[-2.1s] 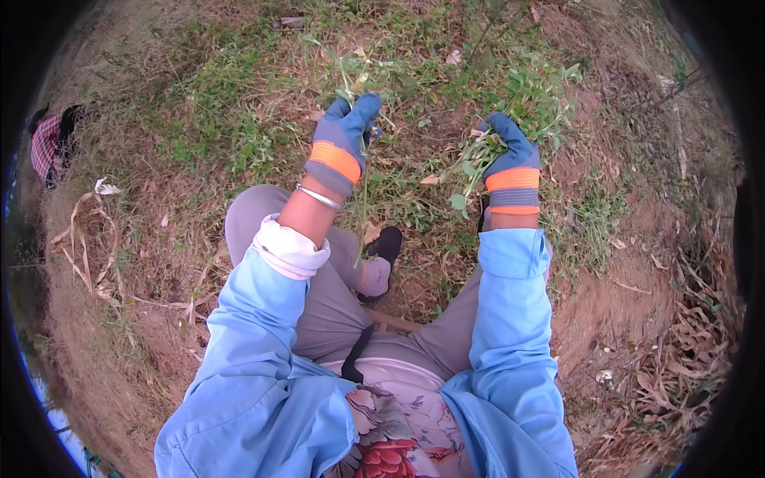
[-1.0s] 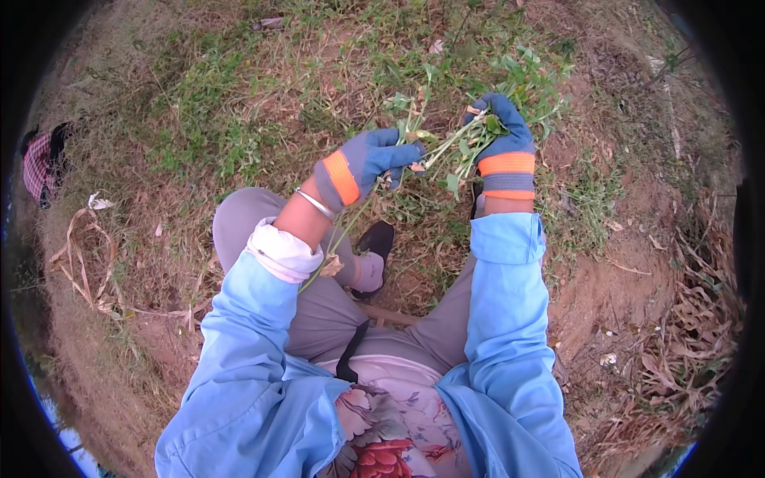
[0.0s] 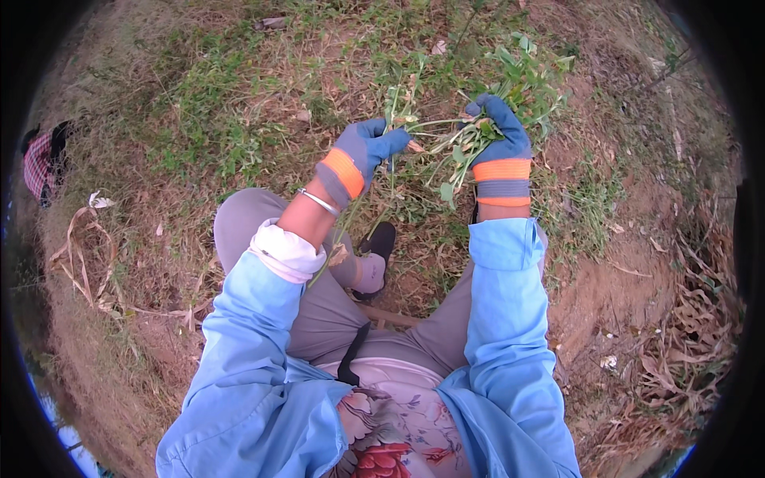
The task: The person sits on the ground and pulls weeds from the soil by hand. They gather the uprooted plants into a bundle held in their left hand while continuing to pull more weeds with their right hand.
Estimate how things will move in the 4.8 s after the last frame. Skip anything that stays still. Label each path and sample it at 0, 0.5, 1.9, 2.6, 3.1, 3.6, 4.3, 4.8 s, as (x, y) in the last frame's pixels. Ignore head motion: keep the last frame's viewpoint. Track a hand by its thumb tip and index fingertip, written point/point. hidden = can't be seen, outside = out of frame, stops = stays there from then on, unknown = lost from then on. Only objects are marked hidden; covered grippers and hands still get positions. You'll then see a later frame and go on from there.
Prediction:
bundle of leafy green weeds: (512, 102) (525, 90) (468, 97) (455, 92) (461, 97) (452, 103) (440, 95) (466, 97)
long thin weed stem: (388, 129) (350, 118) (397, 131) (393, 133) (398, 132) (415, 140) (414, 154) (418, 132)
left hand: (408, 134)/(407, 138) (364, 105)/(366, 110) (417, 142)/(416, 143) (412, 145)/(407, 144) (417, 141)/(415, 133) (422, 166)/(418, 153) (400, 122)/(412, 116) (397, 115)/(399, 110)
right hand: (484, 111)/(480, 104) (499, 106)/(488, 97) (448, 115)/(441, 109) (428, 123)/(430, 108) (436, 125)/(440, 112) (426, 129)/(435, 118) (424, 136)/(421, 116) (443, 124)/(439, 109)

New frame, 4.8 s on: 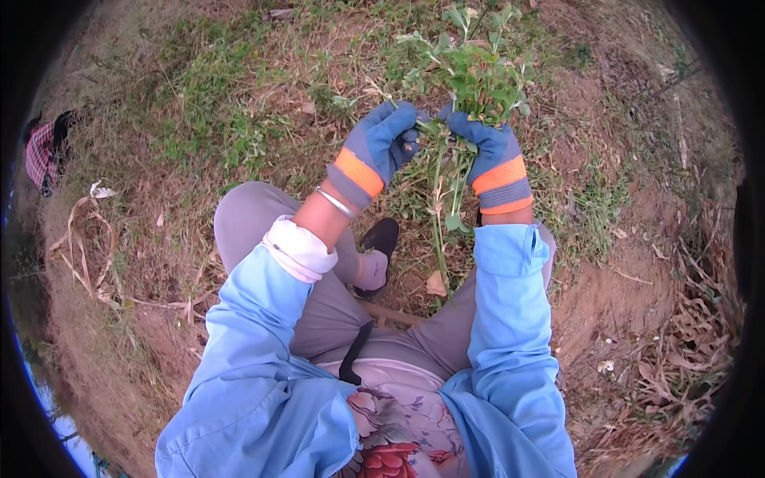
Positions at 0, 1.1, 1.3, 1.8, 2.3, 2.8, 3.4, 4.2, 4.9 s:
bundle of leafy green weeds: (478, 96) (533, 91) (543, 97) (549, 103) (502, 97) (480, 94) (471, 94) (469, 90) (449, 107)
long thin weed stem: (428, 129) (411, 121) (412, 127) (415, 121) (405, 132) (423, 131) (412, 130) (381, 116) (374, 119)
left hand: (407, 111)/(409, 106) (366, 107)/(360, 106) (355, 111)/(346, 108) (345, 113)/(337, 109) (424, 127)/(419, 122) (435, 141)/(435, 136) (426, 135)/(427, 138) (390, 106)/(395, 111) (366, 93)/(383, 97)
right hand: (455, 122)/(451, 107) (508, 112)/(500, 99) (520, 114)/(513, 102) (527, 114)/(522, 103) (472, 120)/(467, 110) (452, 125)/(450, 108) (439, 125)/(446, 110) (457, 129)/(445, 122) (442, 140)/(426, 135)

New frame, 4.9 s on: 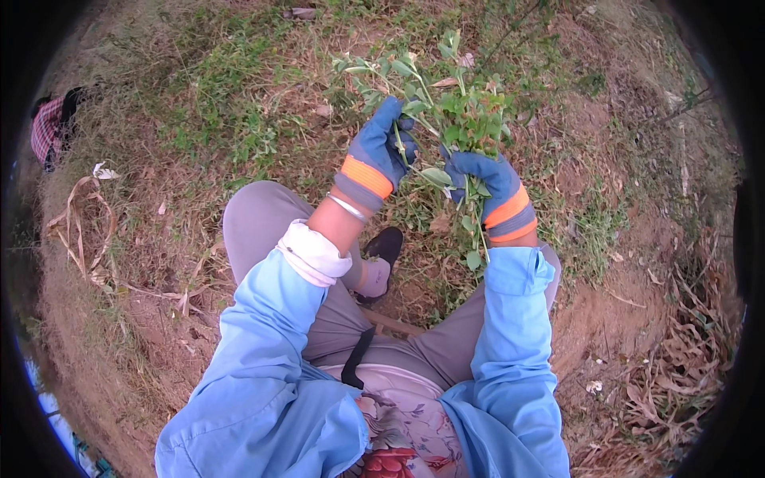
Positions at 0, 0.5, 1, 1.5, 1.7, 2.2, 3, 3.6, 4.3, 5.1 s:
bundle of leafy green weeds: (470, 125) (473, 130) (481, 126) (530, 125) (520, 121) (474, 120) (499, 118) (486, 118) (485, 118) (494, 114)
long thin weed stem: (396, 129) (387, 123) (378, 116) (381, 114) (410, 118) (435, 143) (450, 152) (465, 167) (445, 146) (394, 105)
left hand: (390, 103)/(406, 108) (379, 100)/(386, 103) (397, 109)/(384, 105) (403, 121)/(397, 124) (426, 134)/(423, 136) (441, 176)/(434, 169) (459, 175)/(456, 166) (464, 189)/(457, 177) (435, 141)/(447, 147) (420, 124)/(421, 122)
right hand: (461, 157)/(445, 151) (464, 166)/(453, 165) (473, 157)/(466, 160) (518, 149)/(503, 140) (496, 147)/(489, 137) (441, 147)/(451, 132) (475, 141)/(482, 131) (473, 143)/(474, 127) (465, 149)/(470, 128) (477, 139)/(478, 128)

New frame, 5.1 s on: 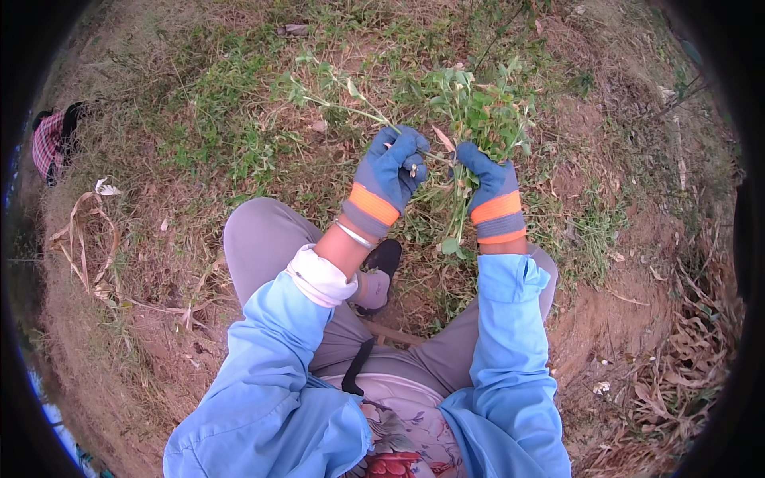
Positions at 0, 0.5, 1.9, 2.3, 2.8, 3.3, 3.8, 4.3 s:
bundle of leafy green weeds: (482, 122) (507, 123) (478, 127) (477, 122) (501, 126) (450, 132) (447, 135) (443, 128)
long thin weed stem: (382, 119) (372, 115) (427, 134) (389, 131) (372, 127) (379, 127) (375, 126) (368, 121)
left hand: (409, 137)/(410, 134) (394, 133)/(395, 133) (445, 174)/(441, 170) (420, 152)/(418, 154) (402, 144)/(405, 142) (408, 145)/(407, 138) (409, 145)/(408, 138) (417, 150)/(418, 142)
right hand: (465, 147)/(466, 137) (488, 144)/(495, 135) (456, 152)/(462, 138) (452, 150)/(461, 136) (474, 146)/(485, 134) (434, 166)/(435, 151) (429, 168)/(432, 149) (432, 162)/(441, 145)

